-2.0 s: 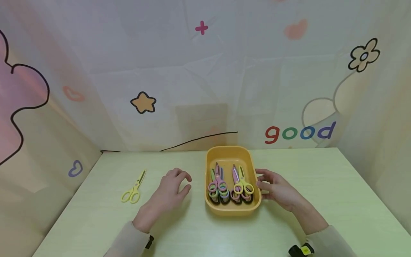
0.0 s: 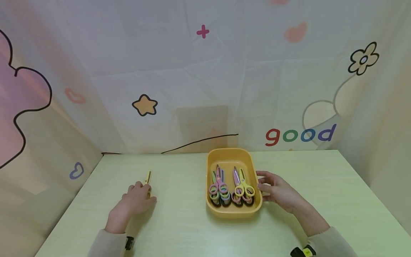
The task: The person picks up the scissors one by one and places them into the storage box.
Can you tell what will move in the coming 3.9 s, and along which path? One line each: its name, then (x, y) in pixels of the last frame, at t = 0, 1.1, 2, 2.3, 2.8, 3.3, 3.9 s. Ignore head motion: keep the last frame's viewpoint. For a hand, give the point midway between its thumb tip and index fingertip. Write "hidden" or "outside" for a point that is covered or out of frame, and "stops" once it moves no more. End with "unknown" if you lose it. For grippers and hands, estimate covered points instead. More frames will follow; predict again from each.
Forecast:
yellow scissors: (146, 184) (175, 181) (175, 179) (176, 177) (179, 170) (186, 164) (203, 159)
left hand: (159, 190) (185, 187) (185, 188) (186, 185) (189, 179) (197, 174) (212, 171)

